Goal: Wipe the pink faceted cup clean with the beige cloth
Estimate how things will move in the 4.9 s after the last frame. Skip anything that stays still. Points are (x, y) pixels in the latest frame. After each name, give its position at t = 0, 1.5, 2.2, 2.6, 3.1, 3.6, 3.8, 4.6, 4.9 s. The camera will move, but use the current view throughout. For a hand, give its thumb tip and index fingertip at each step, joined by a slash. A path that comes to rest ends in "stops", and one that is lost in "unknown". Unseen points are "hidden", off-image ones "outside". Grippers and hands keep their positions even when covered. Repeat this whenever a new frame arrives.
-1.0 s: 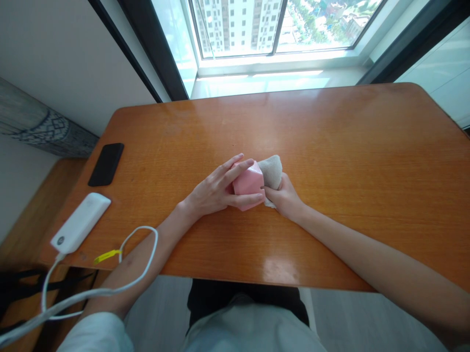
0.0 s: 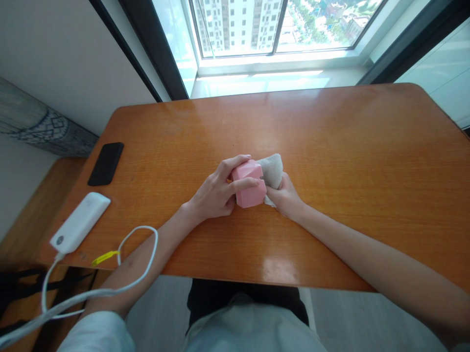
left hand: (235, 191)/(258, 183) (237, 187)/(246, 165) (235, 183)/(244, 166) (231, 179)/(245, 165) (229, 176)/(244, 166) (231, 177)/(244, 162) (232, 179)/(243, 154) (235, 190)/(258, 181) (238, 187)/(260, 176)

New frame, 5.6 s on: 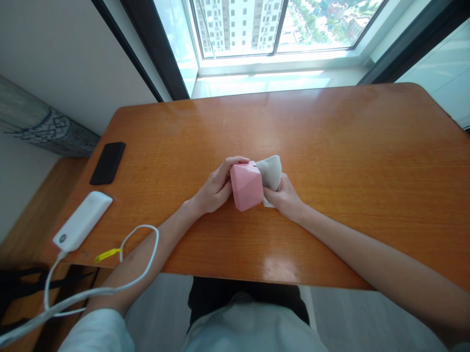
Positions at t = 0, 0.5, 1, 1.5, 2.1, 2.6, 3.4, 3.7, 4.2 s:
left hand: (239, 178)/(247, 163) (239, 207)/(258, 183) (253, 212)/(259, 182) (257, 211)/(255, 166) (252, 213)/(246, 159) (249, 213)/(259, 190) (252, 210)/(248, 161) (251, 213)/(245, 159) (248, 214)/(257, 188)

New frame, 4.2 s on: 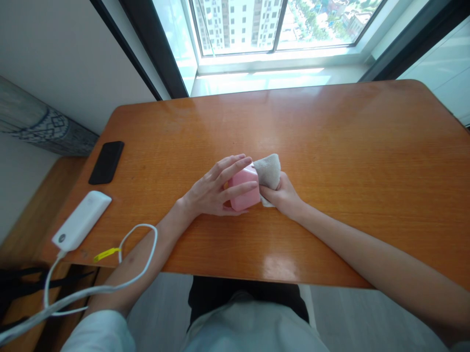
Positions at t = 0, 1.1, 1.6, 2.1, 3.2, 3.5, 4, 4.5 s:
left hand: (248, 213)/(256, 187) (248, 221)/(253, 179) (253, 215)/(256, 174) (249, 213)/(244, 157) (249, 217)/(243, 158) (246, 220)/(257, 186) (252, 219)/(249, 163) (247, 225)/(256, 182)
right hand: (251, 189)/(245, 182) (254, 189)/(256, 188) (252, 189)/(252, 187) (253, 190)/(248, 185) (253, 190)/(252, 188) (253, 190)/(253, 188) (253, 194)/(254, 191) (253, 193)/(250, 188)

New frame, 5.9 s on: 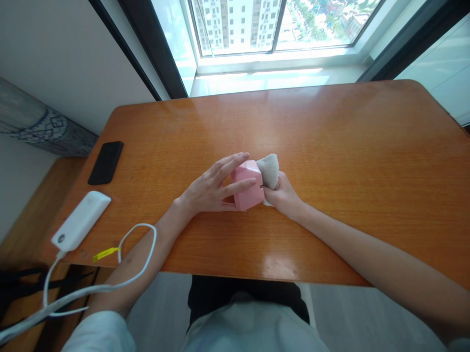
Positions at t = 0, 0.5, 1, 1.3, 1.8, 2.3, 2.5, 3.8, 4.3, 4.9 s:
left hand: (246, 211)/(256, 184) (249, 220)/(248, 160) (246, 223)/(248, 165) (245, 209)/(257, 187) (249, 213)/(246, 157) (246, 212)/(254, 180) (247, 210)/(255, 180) (250, 213)/(248, 160) (244, 222)/(245, 165) (248, 206)/(244, 156)

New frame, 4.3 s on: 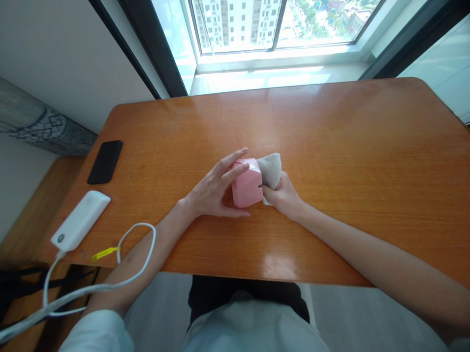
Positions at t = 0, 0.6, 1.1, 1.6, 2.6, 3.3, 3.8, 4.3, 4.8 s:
left hand: (245, 222)/(246, 164) (248, 206)/(244, 155) (246, 216)/(248, 170) (251, 212)/(245, 155) (250, 214)/(245, 157) (253, 214)/(255, 169) (251, 222)/(252, 171) (252, 215)/(247, 160) (250, 217)/(257, 179)

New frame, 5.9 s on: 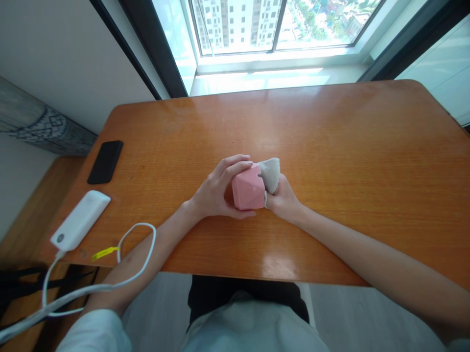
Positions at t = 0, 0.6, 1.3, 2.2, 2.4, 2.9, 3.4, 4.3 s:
pink faceted cup: (248, 187) (247, 185) (254, 185) (255, 181) (254, 184) (252, 183) stops
beige cloth: (270, 176) (270, 173) (278, 173) (279, 171) (278, 174) (278, 172) (277, 181) (278, 177)
left hand: (253, 218)/(252, 166) (249, 214)/(252, 175) (253, 222)/(246, 167) (249, 202)/(250, 170) (251, 210)/(248, 165) (252, 209)/(250, 166) (249, 224)/(245, 155) (249, 228)/(240, 154)
right hand: (246, 194)/(253, 189) (244, 194)/(248, 187) (253, 193)/(254, 182) (254, 188)/(254, 174) (251, 196)/(249, 178) (252, 191)/(251, 175) (249, 197)/(252, 187) (250, 196)/(249, 178)

